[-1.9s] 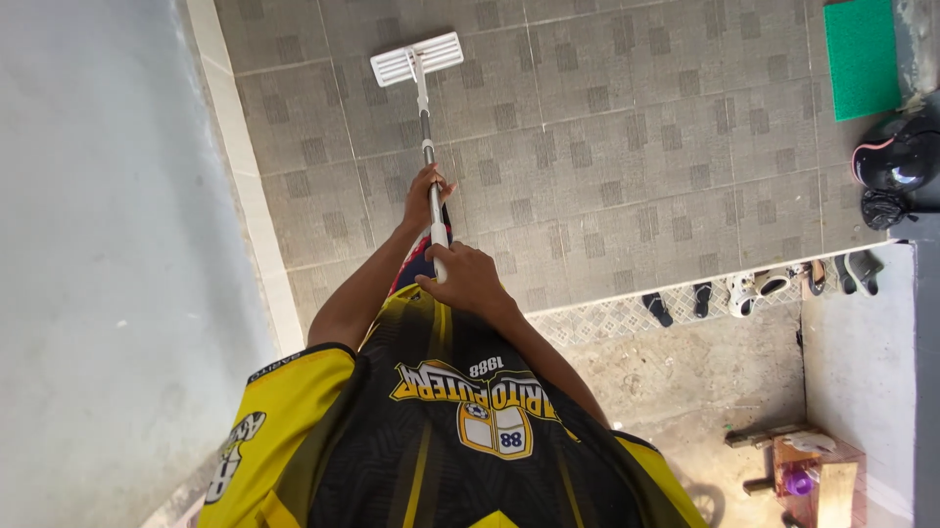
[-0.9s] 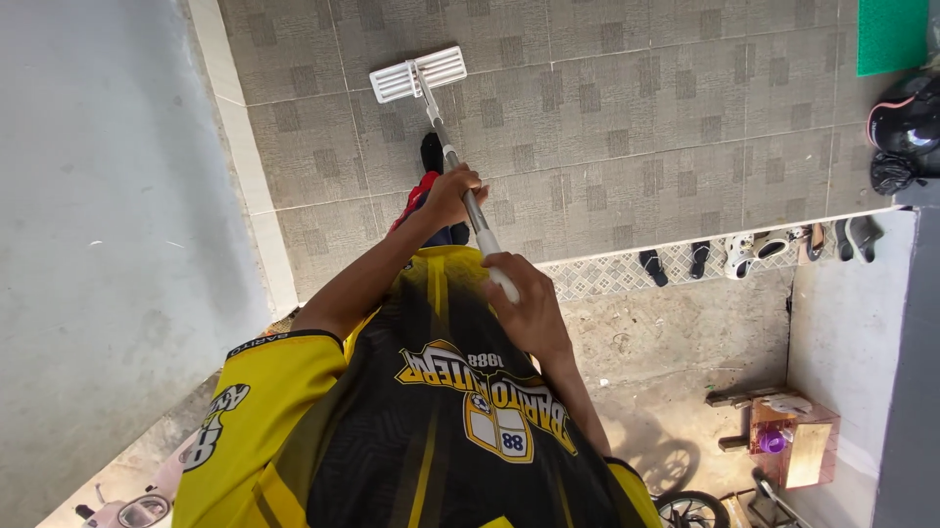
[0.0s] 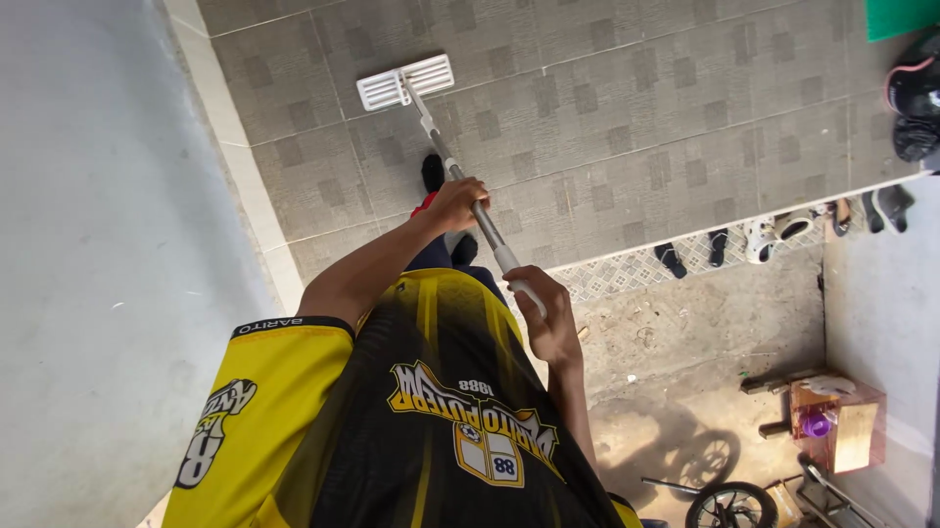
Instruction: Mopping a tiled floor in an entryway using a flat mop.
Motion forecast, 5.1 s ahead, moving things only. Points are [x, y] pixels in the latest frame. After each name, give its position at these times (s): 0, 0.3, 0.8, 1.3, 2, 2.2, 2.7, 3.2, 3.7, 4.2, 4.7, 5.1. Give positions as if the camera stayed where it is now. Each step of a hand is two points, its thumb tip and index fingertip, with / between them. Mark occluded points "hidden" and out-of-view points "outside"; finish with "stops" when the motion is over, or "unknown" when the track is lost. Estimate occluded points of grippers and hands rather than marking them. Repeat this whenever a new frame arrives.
white flat mop with metal pole: [441, 147] [445, 138] [445, 115] [437, 99] [413, 36] [390, 25] [370, 13] [330, 34] [296, 67] [304, 127] [343, 184] [354, 196]
left hand: [483, 208]/[479, 208] [490, 204]/[487, 204] [511, 214]/[506, 176] [534, 207]/[514, 187] [493, 143]/[475, 137] [470, 138]/[454, 129] [442, 131]/[428, 120] [409, 128]/[393, 125] [379, 149]/[362, 147] [388, 183]/[372, 190] [413, 219]/[398, 230] [422, 248]/[419, 248]
right hand: [520, 288]/[510, 276] [536, 283]/[521, 268] [554, 253]/[533, 239] [549, 248]/[530, 236] [478, 186]/[473, 174] [450, 181]/[446, 169] [404, 183]/[402, 159] [348, 203]/[354, 165] [314, 207]/[310, 200] [310, 269]/[342, 270] [344, 342]/[369, 338] [363, 360]/[356, 350]

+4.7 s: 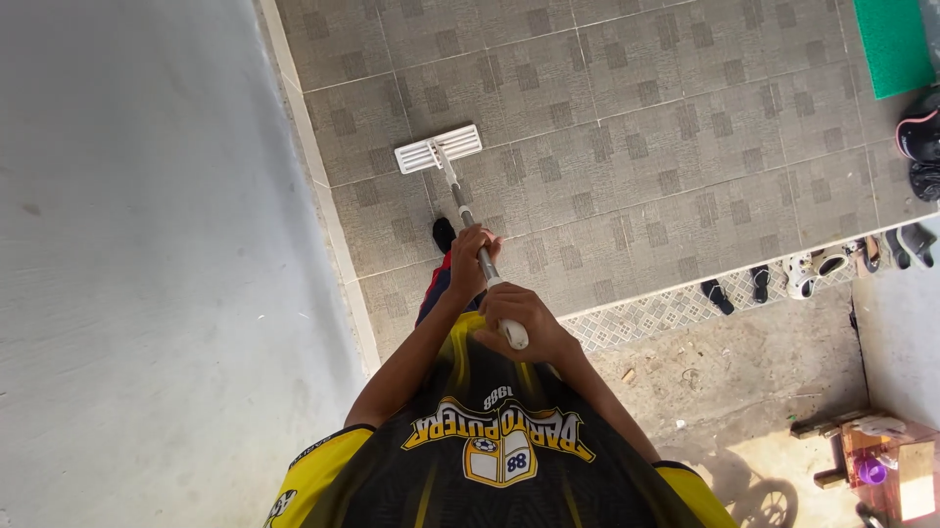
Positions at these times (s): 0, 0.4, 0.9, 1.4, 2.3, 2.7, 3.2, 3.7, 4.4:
white flat mop with metal pole: [460, 201] [461, 214] [458, 180] [458, 156] [418, 77] [410, 72] [409, 54] [407, 78] [421, 192]
left hand: [501, 238]/[487, 248] [502, 267]/[500, 267] [497, 243]/[488, 246] [494, 224]/[485, 227] [441, 163]/[438, 162] [417, 165]/[422, 161] [440, 136]/[431, 134] [448, 145]/[440, 145] [472, 227]/[459, 234]
right hand: [477, 335]/[502, 330] [490, 354]/[478, 347] [494, 335]/[488, 324] [493, 306]/[495, 310] [429, 212]/[430, 207] [424, 195]/[427, 198] [424, 149]/[427, 162] [435, 178]/[444, 187] [456, 329]/[473, 328]

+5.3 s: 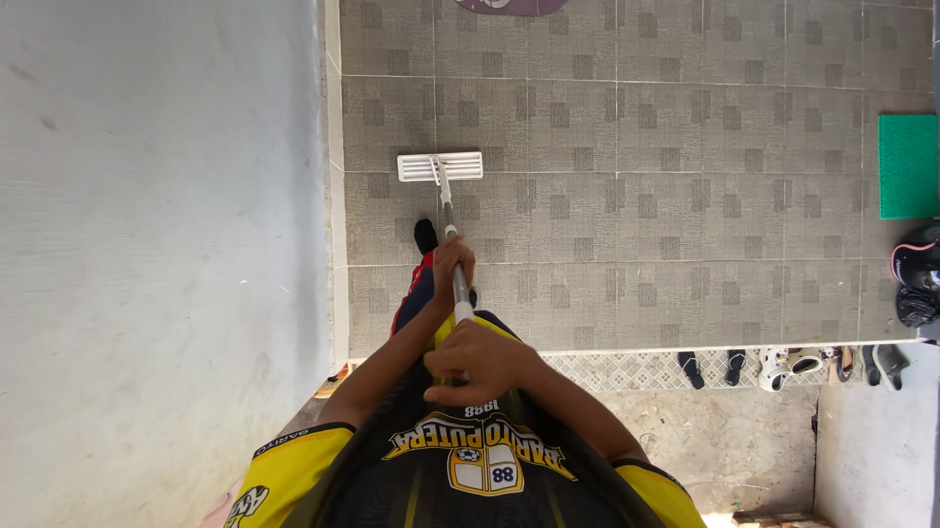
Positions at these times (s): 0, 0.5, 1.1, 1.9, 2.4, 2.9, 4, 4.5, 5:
white flat mop with metal pole: [448, 216] [471, 212] [510, 208] [503, 169] [451, 112] [439, 50] [422, 10] outside outside
left hand: [467, 245]/[460, 259] [488, 256]/[475, 263] [547, 281]/[541, 278] [504, 251]/[503, 244] [466, 191]/[461, 186] [454, 159]/[444, 139] [451, 84]/[450, 84] [428, 65]/[412, 50] [413, 0]/outside
right hand: [429, 398]/[462, 377] [438, 397]/[473, 380] [612, 340]/[623, 326] [544, 318]/[549, 294] [488, 235]/[489, 204] [451, 192]/[462, 162] [435, 108]/[441, 78] [413, 82]/[427, 61] [404, 18]/[392, 36]

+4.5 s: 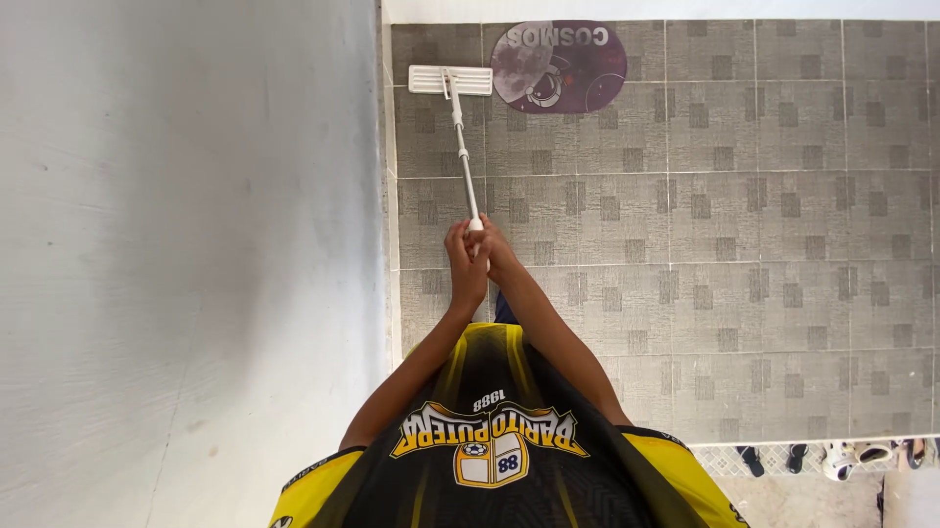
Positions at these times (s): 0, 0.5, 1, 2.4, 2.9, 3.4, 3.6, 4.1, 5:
white flat mop with metal pole: [461, 141] [443, 114] [424, 89] [454, 161] [463, 197] [457, 234] [455, 254] [449, 266] [472, 289]
left hand: [486, 238]/[469, 220] [477, 194]/[463, 175] [444, 161]/[439, 146] [482, 281]/[480, 280] [483, 291]/[487, 292] [472, 296]/[479, 299] [465, 294]/[475, 297] [457, 293]/[468, 302] [514, 341]/[506, 341]
right hand: [467, 236]/[477, 209] [459, 180]/[447, 195] [443, 153]/[433, 169] [480, 281]/[470, 281] [482, 305]/[478, 312] [476, 355]/[471, 362] [468, 368]/[462, 374] [459, 383]/[451, 387] [512, 430]/[498, 421]

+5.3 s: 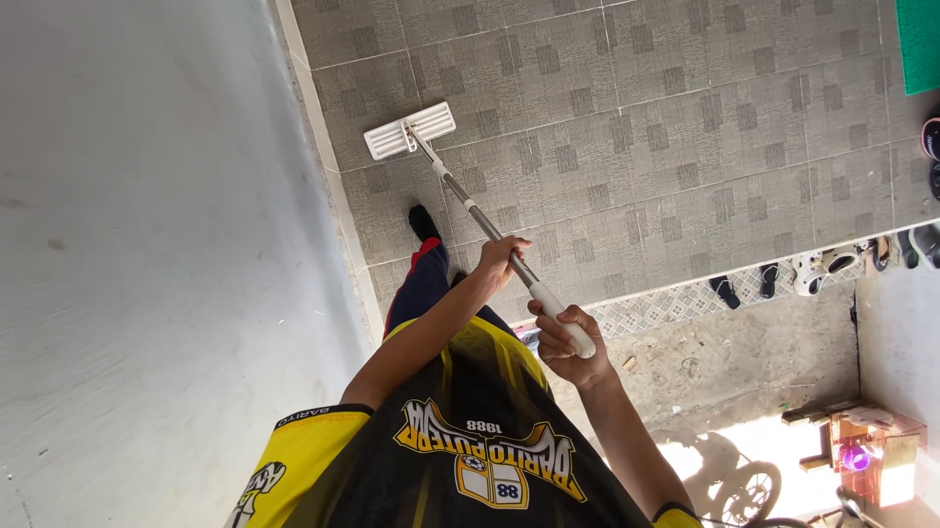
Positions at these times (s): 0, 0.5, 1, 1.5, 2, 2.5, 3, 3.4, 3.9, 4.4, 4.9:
white flat mop with metal pole: [457, 189] [463, 156] [460, 128] [451, 69] [390, 21] outside outside outside outside outside outside
left hand: [528, 240]/[519, 241] [524, 217]/[519, 220] [517, 193]/[515, 195] [508, 142]/[507, 145] [449, 113]/[447, 111] [381, 74]/[384, 78] [360, 31]/[367, 50] [397, 62]/[397, 67] [383, 11]/[380, 23] [403, 98]/[407, 105] [371, 107]/[377, 103]
right hand: [562, 315]/[539, 307] [572, 289]/[549, 280] [566, 256]/[542, 247] [565, 169]/[541, 163] [472, 126]/[446, 121] [377, 75]/[359, 97] [341, 12]/[324, 32] [396, 68]/[385, 83] [390, 34]/[376, 49] [395, 18]/[391, 37] [385, 70]/[374, 85]

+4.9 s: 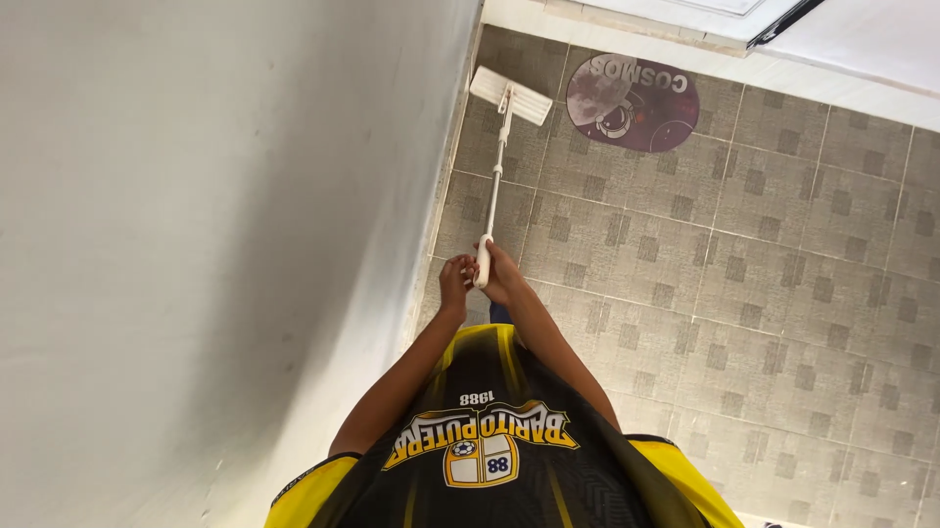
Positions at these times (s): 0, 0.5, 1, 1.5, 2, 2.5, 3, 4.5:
white flat mop with metal pole: [499, 158] [457, 261] [402, 356] [371, 405] [362, 414] [359, 388] [370, 377] [438, 300]
left hand: [461, 257]/[467, 254] [451, 356]/[456, 312] [437, 405]/[414, 407] [421, 420]/[403, 429] [415, 434]/[397, 444] [355, 434]/[345, 420] outside [410, 476]/[423, 475]
right hand: [489, 239]/[474, 244] [454, 363]/[438, 359] [374, 486]/[373, 469] [358, 527]/[353, 514] outside/[353, 526] [352, 426]/[339, 428] [377, 361]/[379, 362] [433, 311]/[436, 311]

